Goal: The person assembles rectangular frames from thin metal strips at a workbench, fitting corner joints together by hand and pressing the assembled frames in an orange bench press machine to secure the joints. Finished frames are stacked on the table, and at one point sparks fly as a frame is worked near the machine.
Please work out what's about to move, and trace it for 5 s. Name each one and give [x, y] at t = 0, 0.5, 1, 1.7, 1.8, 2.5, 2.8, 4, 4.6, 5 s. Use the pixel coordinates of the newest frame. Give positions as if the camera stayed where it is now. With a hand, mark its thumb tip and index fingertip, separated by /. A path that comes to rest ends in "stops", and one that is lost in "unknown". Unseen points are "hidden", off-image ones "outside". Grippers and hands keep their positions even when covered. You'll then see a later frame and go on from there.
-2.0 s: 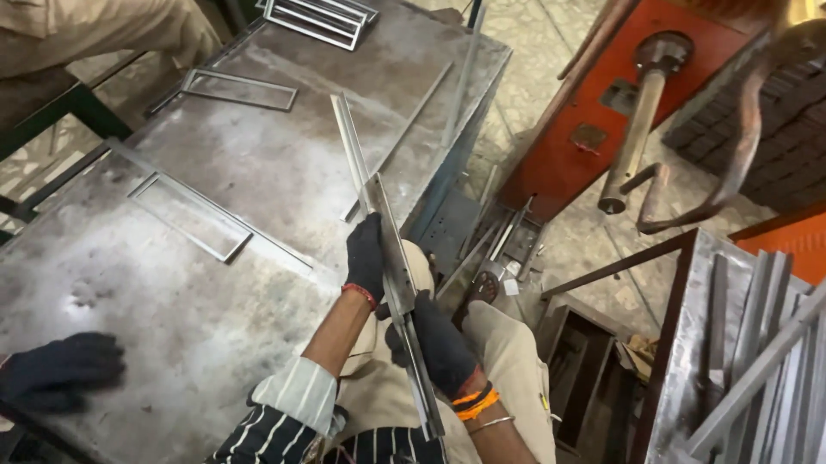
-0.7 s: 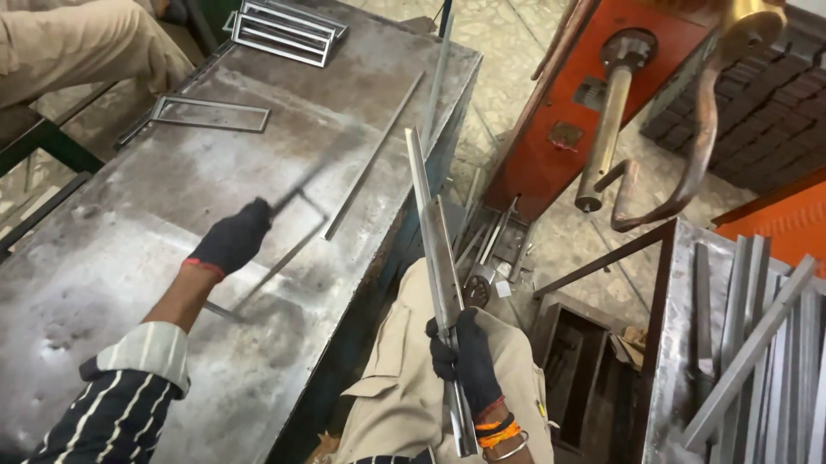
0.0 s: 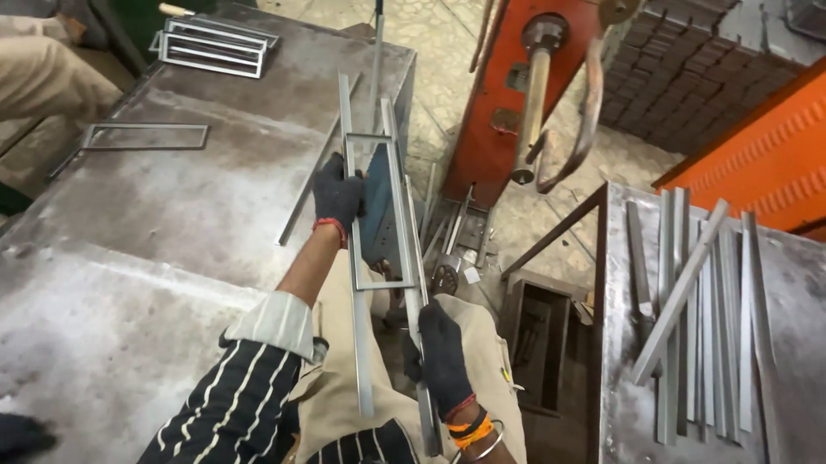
flat metal gauge plate with rod: [414, 245] [502, 241] hidden hidden hidden hidden hidden hidden [336, 314] [339, 297]
long metal channel strip: [409, 264] [501, 268] [586, 269] [598, 224] [605, 203] [613, 166] [608, 162] [569, 266] [270, 271] [159, 323]
rectangular metal frame with long rail: [379, 213] [471, 235] [561, 235] [573, 197] [580, 174] [600, 129] [597, 120] [537, 247] [233, 257] [134, 332]
left hand: [361, 177]/[357, 152] [440, 225]/[435, 195] [516, 236]/[507, 183] [512, 216]/[514, 173] [517, 187]/[520, 166] [545, 155]/[549, 150] [549, 152]/[550, 144] [469, 263]/[475, 259] [252, 277]/[238, 283] [147, 333]/[101, 344]
right hand: [426, 306]/[401, 316] [496, 315]/[466, 319] [558, 317]/[512, 313] [550, 305]/[530, 323] [567, 272]/[543, 279] [586, 215]/[564, 222] [587, 200]/[567, 215] [500, 322]/[488, 310] [367, 348]/[389, 358] [361, 326]/[359, 352]

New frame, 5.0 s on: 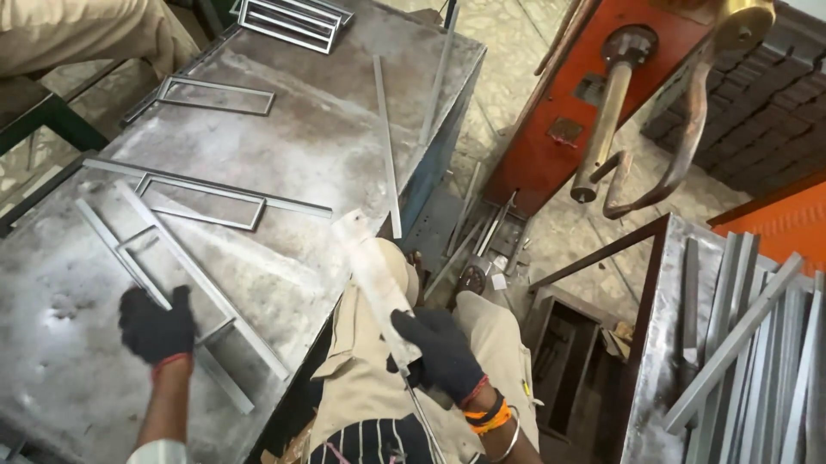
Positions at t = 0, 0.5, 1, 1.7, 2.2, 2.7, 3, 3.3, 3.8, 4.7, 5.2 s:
flat metal gauge plate with rod: [377, 286] [456, 295] [459, 288] [441, 225] [484, 195] [424, 236] [384, 241] [377, 261] [382, 257] [402, 250] [448, 248]
long metal channel strip: [201, 280] [168, 287] [168, 287] [168, 287] [168, 287] [168, 287] [168, 287] [168, 287] [107, 306] [104, 287] hidden
rectangular metal frame with long rail: [177, 284] [147, 301] [147, 301] [147, 301] [147, 301] [147, 301] [147, 301] [147, 301] [86, 327] [95, 324] hidden
long metal channel strip: [387, 144] [375, 128] [367, 213] [425, 134] [473, 183] [413, 252] [378, 261] [367, 277] [375, 276] [397, 265] [451, 263]
rectangular metal frame with long rail: [200, 202] [200, 202] [200, 202] [200, 202] [200, 202] [200, 202] [200, 202] [200, 202] [200, 202] [277, 238] [299, 198]
left hand: [185, 286]/[142, 288] [387, 202]/[376, 204] [369, 230]/[375, 238] [417, 229]/[428, 240] [451, 287]/[454, 293] [408, 204]/[420, 208] [367, 209]/[383, 225] [275, 257]/[274, 255] [183, 279]/[148, 275] [288, 220]/[287, 213] [290, 192]/[284, 174]
right hand: [394, 320]/[387, 344] [462, 325]/[447, 344] [456, 322]/[454, 299] [438, 262]/[453, 253] [470, 233]/[486, 221] [430, 284]/[433, 268] [410, 291]/[380, 318] [407, 299]/[382, 331] [414, 297]/[390, 329] [429, 295]/[406, 324] [459, 300]/[439, 319]

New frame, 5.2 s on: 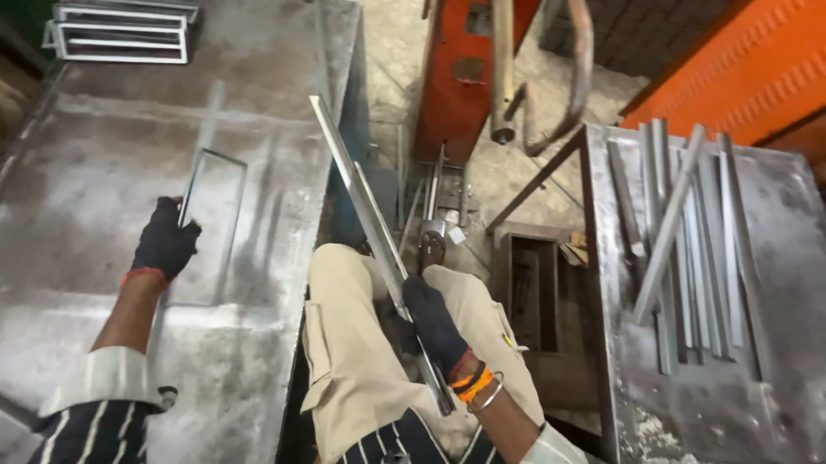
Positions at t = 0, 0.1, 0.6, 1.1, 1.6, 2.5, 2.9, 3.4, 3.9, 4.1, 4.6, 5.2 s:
flat metal gauge plate with rod: [381, 232] [386, 228] [432, 214] [466, 224] hidden hidden hidden hidden hidden hidden hidden [330, 247]
long metal channel strip: [381, 251] [384, 251] [431, 241] [455, 234] [537, 245] [554, 200] [566, 170] [570, 111] [546, 198] [530, 249] [527, 259] [333, 270]
rectangular metal frame with long rail: [206, 228] [237, 207] [428, 201] [491, 223] [622, 240] [635, 160] [633, 134] [608, 52] [630, 165] [669, 244] [615, 263] [272, 297]
left hand: [198, 223]/[185, 206] [219, 204]/[210, 179] [381, 188]/[371, 162] [408, 204]/[390, 158] [493, 198]/[487, 149] [511, 170]/[504, 124] [515, 172]/[517, 162] [521, 90]/[513, 94] [492, 182]/[493, 184] [467, 236]/[471, 239] [467, 244]/[469, 245] [293, 291]/[294, 282]
right hand: [408, 280]/[395, 305] [414, 280]/[402, 303] [449, 291]/[433, 280] [472, 288]/[454, 287] [533, 318]/[515, 332] [546, 275]/[523, 278] [558, 229]/[543, 216] [568, 149]/[549, 154] [536, 258]/[518, 244] [513, 313]/[501, 284] [507, 308]/[494, 297] [337, 287]/[353, 291]

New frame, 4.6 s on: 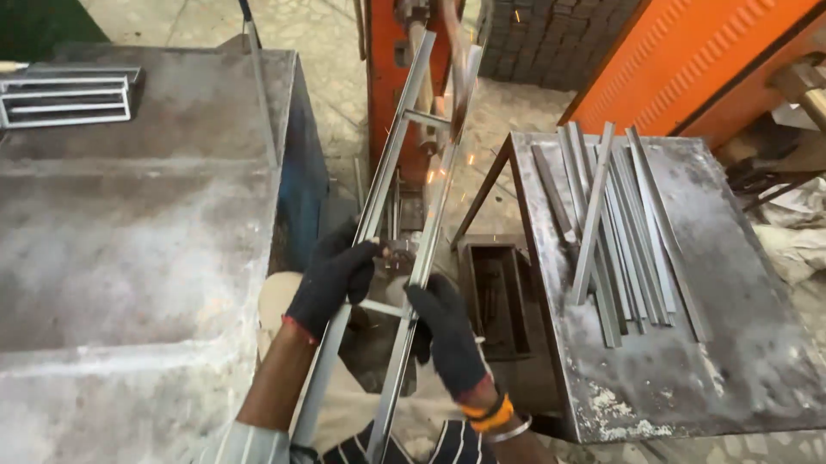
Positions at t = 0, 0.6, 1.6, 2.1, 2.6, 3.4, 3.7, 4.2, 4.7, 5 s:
flat metal gauge plate with rod: hidden [257, 269] [416, 228] [481, 289] [483, 297] [486, 305] [489, 307] [537, 302] [488, 288] [428, 285]
long metal channel strip: [427, 245] [209, 306] [430, 276] [499, 308] [505, 305] [498, 301] [501, 303] [497, 309] [410, 306] [292, 308]
rectangular metal frame with long rail: [404, 213] [166, 297] [407, 243] [494, 274] [489, 283] [484, 281] [486, 281] [479, 281] [378, 289] [256, 316]
left hand: [371, 241]/[376, 242] [220, 314]/[222, 306] [375, 259]/[372, 261] [464, 290]/[459, 286] [490, 216]/[489, 181] [495, 204]/[473, 186] [501, 202]/[482, 187] [513, 215]/[495, 191] [372, 221]/[348, 195] [223, 235]/[167, 225]
right hand: [412, 290]/[407, 285] [269, 305]/[287, 307] [405, 273]/[418, 279] [475, 235]/[496, 237] [478, 223]/[482, 232] [482, 226]/[483, 228] [487, 229]/[487, 231] [542, 233]/[541, 216] [484, 298]/[465, 285] [418, 302]/[411, 274]

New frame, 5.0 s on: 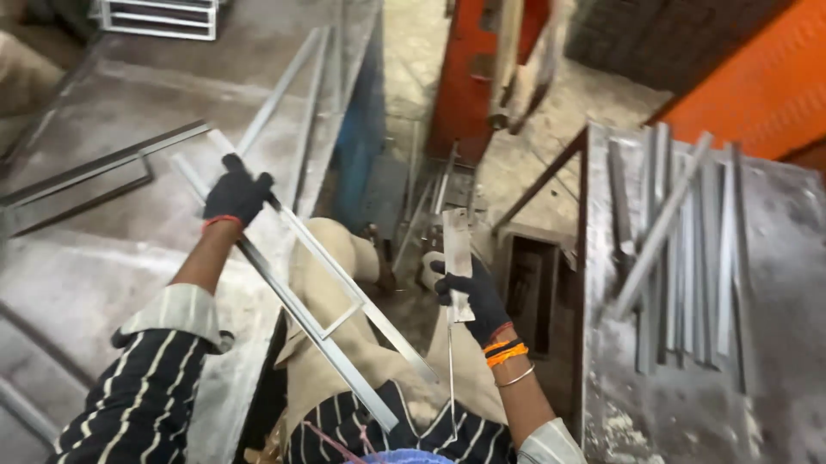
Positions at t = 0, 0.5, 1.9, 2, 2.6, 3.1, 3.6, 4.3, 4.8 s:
flat metal gauge plate with rod: [458, 264] [408, 266] [402, 259] [399, 260] [392, 263] [385, 262] [369, 256] [359, 250] [353, 248]
long metal channel strip: [321, 258] hidden [80, 318] [80, 318] [80, 318] [80, 318] hidden hidden hidden
rectangular metal frame with long rail: [287, 258] hidden [79, 343] [79, 343] [79, 343] [79, 343] hidden hidden hidden
long metal channel strip: [310, 122] [310, 122] [310, 122] [310, 122] [288, 126] [291, 126] [277, 127] [287, 126] [278, 131]
right hand: [445, 279]/[443, 250] [401, 285]/[402, 252] [391, 265]/[394, 243] [389, 267]/[392, 245] [384, 270]/[385, 252] [377, 270]/[378, 253] [360, 262]/[362, 249] [351, 259]/[350, 247] [343, 256]/[343, 246]

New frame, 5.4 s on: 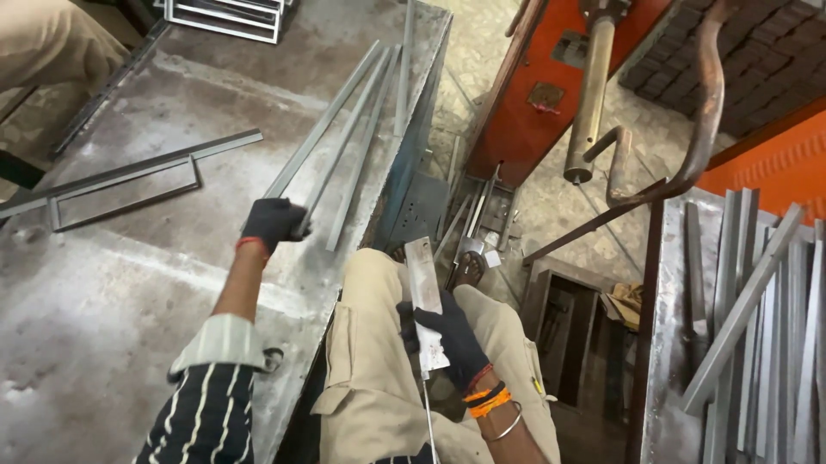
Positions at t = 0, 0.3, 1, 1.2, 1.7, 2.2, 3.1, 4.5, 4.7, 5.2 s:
flat metal gauge plate with rod: [426, 303] [430, 300] [434, 307] [441, 299] [480, 210] [525, 195] [492, 203] [434, 229] [430, 232] [424, 235]
rectangular metal frame with long rail: [125, 192] [125, 192] [125, 192] [125, 192] [125, 192] [125, 192] [125, 192] [122, 185] [120, 200] [101, 252]
long metal channel strip: hidden [346, 151] [364, 179] [367, 196] [461, 140] [501, 192] [469, 212] [431, 265] [428, 266] [417, 269]
left hand: [298, 210]/[300, 211] [281, 206]/[277, 201] [340, 233]/[351, 223] [376, 219]/[377, 219] [448, 202]/[453, 228] [472, 247]/[474, 265] [474, 148]/[479, 151] [210, 197]/[191, 179] [206, 202]/[180, 199] [188, 288]/[161, 287]
right hand: [418, 309]/[415, 295] [421, 309]/[416, 294] [421, 317]/[419, 297] [433, 312]/[430, 293] [476, 249]/[492, 240] [511, 219]/[530, 207] [514, 253]/[479, 277] [452, 252]/[427, 278] [454, 257]/[430, 285] [449, 283]/[428, 312]

